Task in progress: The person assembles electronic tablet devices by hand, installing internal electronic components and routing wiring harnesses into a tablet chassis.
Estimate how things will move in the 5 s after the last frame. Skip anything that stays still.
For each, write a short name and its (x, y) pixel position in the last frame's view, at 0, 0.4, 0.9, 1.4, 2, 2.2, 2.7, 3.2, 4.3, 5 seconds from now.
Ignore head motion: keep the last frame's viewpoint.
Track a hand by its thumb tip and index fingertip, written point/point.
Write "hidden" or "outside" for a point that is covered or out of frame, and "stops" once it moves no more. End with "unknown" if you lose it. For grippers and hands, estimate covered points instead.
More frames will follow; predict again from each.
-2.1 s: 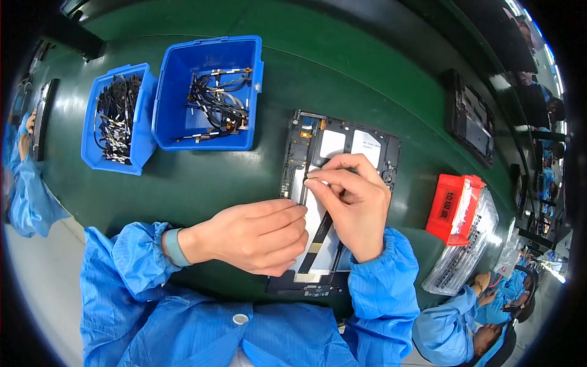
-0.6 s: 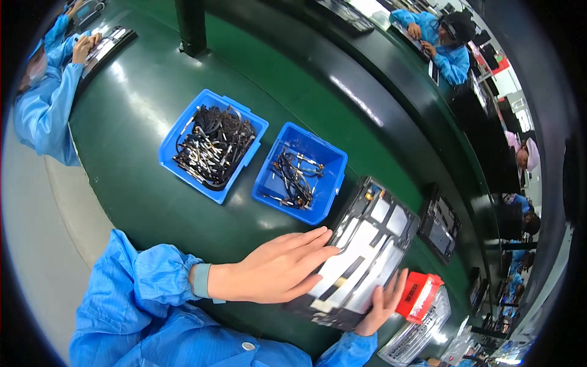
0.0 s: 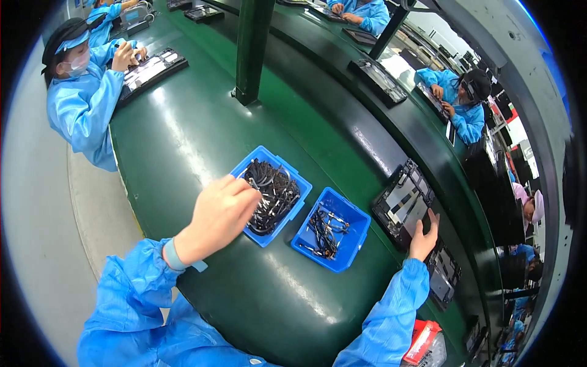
open black tablet chassis: (443, 273) (443, 273) (443, 273) (443, 273) (443, 273) (443, 273) (443, 273) (443, 273) (412, 217) (377, 286)
thin black flex cable: hidden hidden (262, 191) (306, 266) (355, 324) (357, 332) (353, 344) (350, 351) (340, 337) (336, 328)
left hand: (255, 202)/(255, 200) (276, 208)/(270, 208) (264, 190)/(261, 187) (296, 260)/(310, 258) (332, 337)/(346, 328) (335, 345)/(354, 336) (340, 351)/(349, 344) (331, 347)/(344, 345) (320, 339)/(329, 337) (315, 335)/(320, 335)
right hand: (421, 222)/(431, 211) (401, 262)/(403, 250) (340, 262)/(336, 252) (314, 285)/(311, 268) (373, 320)/(388, 306) (343, 343)/(360, 333) (345, 350)/(360, 346) (432, 348)/(435, 345) (417, 244)/(442, 247) (422, 263)/(418, 254)

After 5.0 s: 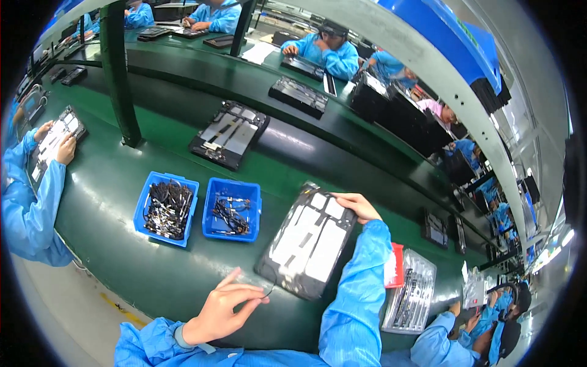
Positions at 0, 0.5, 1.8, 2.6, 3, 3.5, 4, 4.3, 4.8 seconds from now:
open black tablet chassis: (307, 240) (299, 267) (296, 278) stops
thin black flex cable: (272, 285) (276, 295) (274, 277) (275, 279) (278, 272) (281, 271) stops
left hand: (258, 300)/(263, 298) (265, 301)/(268, 299) (254, 293)/(262, 282) (257, 293)/(263, 285) (273, 298)/(273, 291) (278, 298)/(275, 292) stops
right hand: (336, 200)/(329, 195) (335, 273)/(344, 257) (282, 271)/(280, 264) (283, 273)/(280, 266) (286, 265)/(285, 259) (285, 263)/(286, 258) (285, 265)/(287, 260) (285, 265)/(286, 260) (288, 279)/(285, 265)

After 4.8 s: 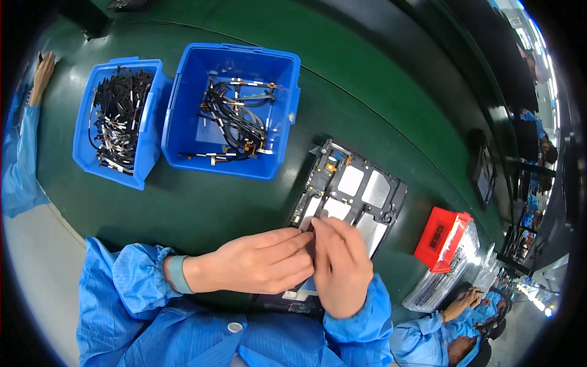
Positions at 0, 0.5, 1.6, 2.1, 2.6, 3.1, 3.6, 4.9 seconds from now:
open black tablet chassis: (334, 227) (334, 227) (407, 93) (402, 65) stops
blue bin with a few cables: (232, 112) (232, 112) (232, 112) (232, 112) (246, 105) (255, 132) (277, 182) (282, 166)
thin black flex cable: (318, 213) (312, 228) hidden hidden hidden hidden hidden hidden
thin black flex cable: hidden hidden hidden hidden (175, 166) (188, 196) (203, 230) (270, 280)
left hand: (298, 265)/(298, 255) (230, 267)/(240, 259) (227, 154)/(232, 143) (243, 101)/(234, 98) (160, 161)/(178, 165) (185, 219)/(190, 195) (196, 251)/(212, 225) (260, 299)/(279, 276)
right hand: (320, 238)/(323, 218) (314, 271)/(303, 256) (381, 153)/(412, 119) (343, 129)/(340, 113) (290, 104)/(289, 106) (297, 129)/(302, 132) (310, 169)/(314, 173) (373, 243)/(382, 228)

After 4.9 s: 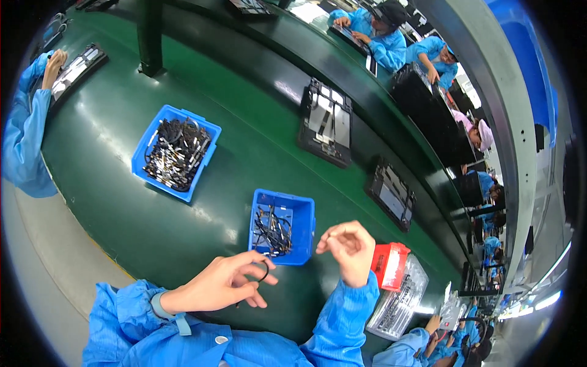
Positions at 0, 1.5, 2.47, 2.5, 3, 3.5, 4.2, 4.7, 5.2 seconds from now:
thin black flex cable: (264, 272) (280, 295) (282, 289) (282, 289) (299, 301) (289, 306) (299, 295) (306, 291) (305, 302)
left hand: (257, 287)/(270, 269) (269, 307)/(285, 290) (280, 297)/(285, 291) (280, 298)/(286, 291) (296, 305)/(297, 303) (297, 296)/(300, 295) (295, 295)/(303, 283) (285, 307)/(299, 296) (284, 312)/(308, 297)
right hand: (327, 241)/(330, 232) (315, 283)/(317, 275) (289, 290)/(293, 283) (289, 291)/(293, 283) (295, 307)/(300, 297) (281, 316)/(282, 308) (295, 300)/(297, 300) (325, 289)/(332, 281) (302, 305)/(311, 294)

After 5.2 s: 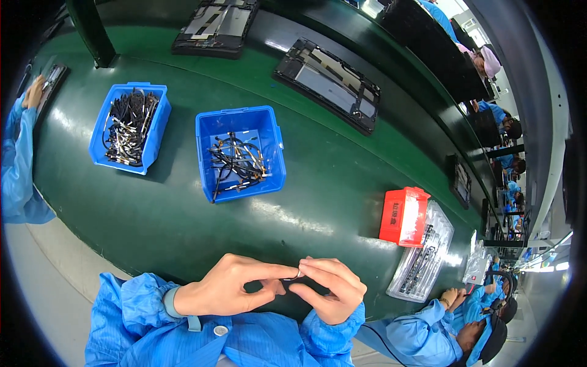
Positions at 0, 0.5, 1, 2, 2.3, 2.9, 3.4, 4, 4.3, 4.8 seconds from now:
open black tablet chassis: (328, 85) (328, 85) (328, 85) (292, 62) (303, 58) (308, 182) (296, 202) stops
thin black flex cable: (295, 276) (294, 269) (339, 242) hidden hidden (307, 266) (277, 239) (275, 193) (277, 204) (270, 205)
left hand: (272, 291)/(298, 270) (280, 281)/(290, 269) (311, 258)/(318, 253) (285, 75)/(285, 75) (270, 59)/(269, 56) (286, 275)/(293, 272) (269, 253)/(270, 240) (251, 273)/(259, 239) (245, 275)/(253, 239) (244, 239)/(247, 216)
right hand: (293, 280)/(301, 266) (297, 276)/(300, 270) (389, 245)/(393, 244) (334, 99)/(361, 86) (343, 102)/(375, 90) (351, 135)/(344, 122) (288, 237)/(279, 219) (283, 196)/(280, 185) (287, 200)/(283, 183) (279, 200)/(280, 180)

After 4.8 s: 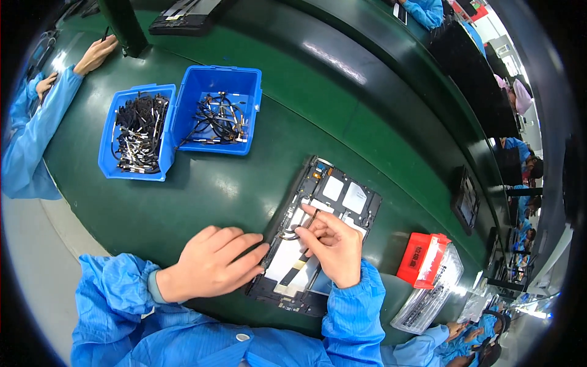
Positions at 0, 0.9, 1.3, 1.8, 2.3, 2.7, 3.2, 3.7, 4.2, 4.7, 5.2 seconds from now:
open black tablet chassis: (315, 236) (315, 236) (315, 236) (315, 236) (315, 236) (315, 236) (307, 228) (328, 126) (306, 54) stops
blue bin with a few cables: (218, 111) (218, 111) (218, 111) (218, 111) (218, 111) (218, 111) (218, 111) (218, 111) (211, 142) (196, 147) (204, 152)
thin black flex cable: (289, 237) (295, 232) (296, 231) (300, 225) (303, 221) (302, 221) hidden hidden hidden hidden hidden
left hand: (257, 267)/(263, 248) (260, 244)/(272, 237) (270, 252)/(278, 246) (283, 256)/(283, 249) (294, 262)/(284, 253) (290, 264)/(282, 255) (273, 259)/(282, 245) (223, 173)/(228, 153) (218, 203)/(227, 181) (128, 136)/(127, 125) (162, 135)/(157, 131)
right hand: (299, 231)/(303, 209) (307, 224)/(311, 204) (308, 221)/(309, 210) (309, 219)/(309, 210) (311, 211)/(317, 207) (311, 219)/(318, 209) (300, 268)/(310, 233) (321, 185)/(348, 151) (270, 130)/(265, 124) (207, 155)/(201, 142) (223, 197)/(213, 185)

